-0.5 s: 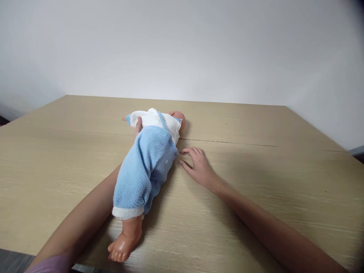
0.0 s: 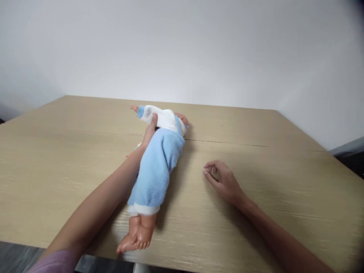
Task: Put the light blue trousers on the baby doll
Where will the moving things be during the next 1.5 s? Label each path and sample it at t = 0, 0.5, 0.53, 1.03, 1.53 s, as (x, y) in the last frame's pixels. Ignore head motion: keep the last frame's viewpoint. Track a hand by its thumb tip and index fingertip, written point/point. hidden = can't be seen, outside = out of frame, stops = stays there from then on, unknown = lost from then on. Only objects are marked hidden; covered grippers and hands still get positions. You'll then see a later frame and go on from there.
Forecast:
baby doll in light blue overalls: hidden (171, 156) (171, 156) (185, 164) (184, 164)
right hand: (205, 171)/(205, 169) (203, 171)/(203, 170) (203, 171)/(203, 170) (235, 149)/(215, 146) (226, 151)/(218, 152)

